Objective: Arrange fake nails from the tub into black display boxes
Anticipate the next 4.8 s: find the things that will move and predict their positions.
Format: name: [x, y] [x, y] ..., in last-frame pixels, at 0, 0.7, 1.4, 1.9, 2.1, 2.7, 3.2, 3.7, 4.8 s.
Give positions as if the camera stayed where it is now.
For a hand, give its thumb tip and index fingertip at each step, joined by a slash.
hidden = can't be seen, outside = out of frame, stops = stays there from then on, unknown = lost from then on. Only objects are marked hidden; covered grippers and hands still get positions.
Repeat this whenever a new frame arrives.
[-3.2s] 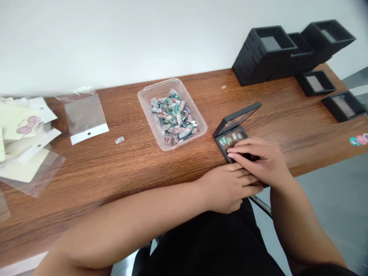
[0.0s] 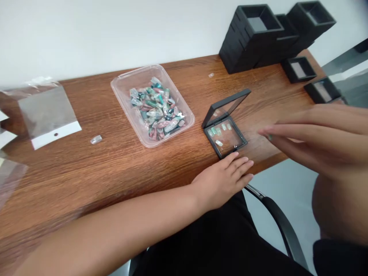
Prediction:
small green fake nail: [269, 137] [230, 135] [231, 137] [229, 137] [229, 140] [228, 139] [227, 139] [226, 138] [221, 140]
right hand: [265, 133]/[262, 134] [239, 132]/[235, 134] [236, 139]/[234, 136] [238, 140]/[235, 142] [241, 144]/[232, 145] [236, 140]/[233, 140] [241, 134]/[237, 133] [232, 140]/[229, 137] [224, 143]/[224, 139]

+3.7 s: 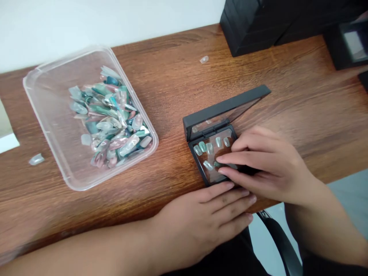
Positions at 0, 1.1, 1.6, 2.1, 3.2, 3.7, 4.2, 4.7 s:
small green fake nail: [217, 164] [211, 165] [209, 165] stops
silvery blue fake nail: hidden hidden hidden hidden hidden [8, 77] [4, 84] hidden
left hand: [224, 234]/[252, 217] [228, 243]/[249, 220] [225, 246]/[248, 220] [222, 237]/[246, 219] [227, 238]/[243, 218] [224, 236]/[244, 217] [222, 240]/[244, 220] [222, 230]/[245, 214]
right hand: [226, 167]/[221, 165] [213, 172]/[214, 165] [210, 170]/[212, 163] unknown

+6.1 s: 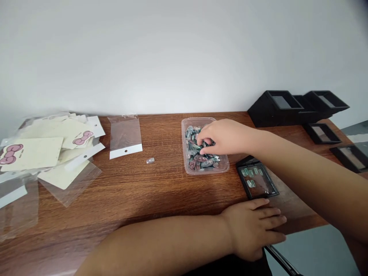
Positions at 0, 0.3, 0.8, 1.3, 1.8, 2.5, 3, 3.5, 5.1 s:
right hand: [203, 152]/[202, 149] [203, 151]/[202, 150] [208, 144]/[209, 146] [204, 149]/[199, 147] [202, 146]/[204, 150] [218, 144]/[216, 146] [214, 148]/[210, 147] [214, 137]/[212, 139] unknown

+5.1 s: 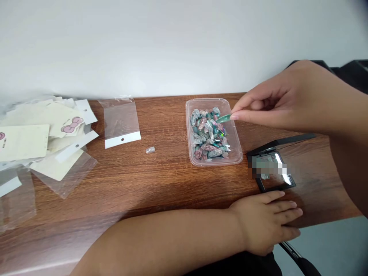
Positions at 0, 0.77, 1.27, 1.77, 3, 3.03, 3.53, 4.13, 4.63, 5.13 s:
large glossy green fake nail: hidden [219, 132] [228, 127] [341, 198] [310, 170] [307, 169] [285, 165] [290, 166] [296, 164] [295, 165]
clear fake nail with yellow gem: hidden hidden hidden [310, 198] [265, 177] stops
left hand: [271, 240]/[298, 232] [272, 239]/[297, 233] [270, 237]/[295, 232] [274, 237]/[294, 230] [279, 239]/[299, 229] stops

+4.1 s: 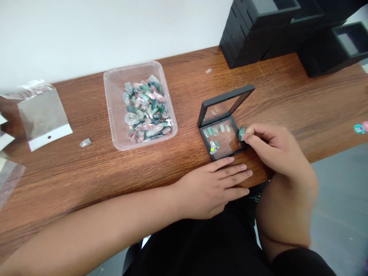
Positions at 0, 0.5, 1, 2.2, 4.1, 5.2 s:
large glossy green fake nail: [241, 133] [247, 130] [248, 131] [255, 129] stops
clear fake nail with yellow gem: [213, 150] [213, 150] [213, 150] [219, 156] hidden [185, 168]
left hand: [230, 203]/[249, 191] [230, 203]/[248, 191] [229, 202]/[248, 190] [208, 183]/[219, 162] [207, 181]/[218, 177] [184, 177]/[185, 173]
right hand: [246, 137]/[251, 146] [246, 136]/[245, 126] [254, 136]/[255, 131] [259, 136]/[260, 136] [260, 137]/[263, 136] [258, 136]/[261, 133]

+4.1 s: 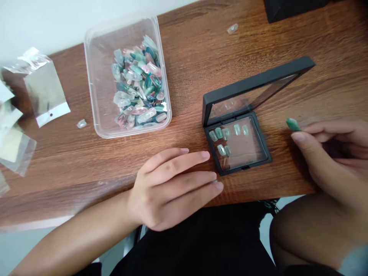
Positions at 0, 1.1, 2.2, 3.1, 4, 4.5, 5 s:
large glossy green fake nail: [293, 124] [291, 121] [290, 122] outside [235, 247] [208, 267] [203, 258]
right hand: [294, 137]/[299, 136] [291, 135]/[296, 130] [292, 136]/[298, 129] outside/[360, 211] outside/[254, 257] outside/[225, 259] [217, 248]/[213, 247]

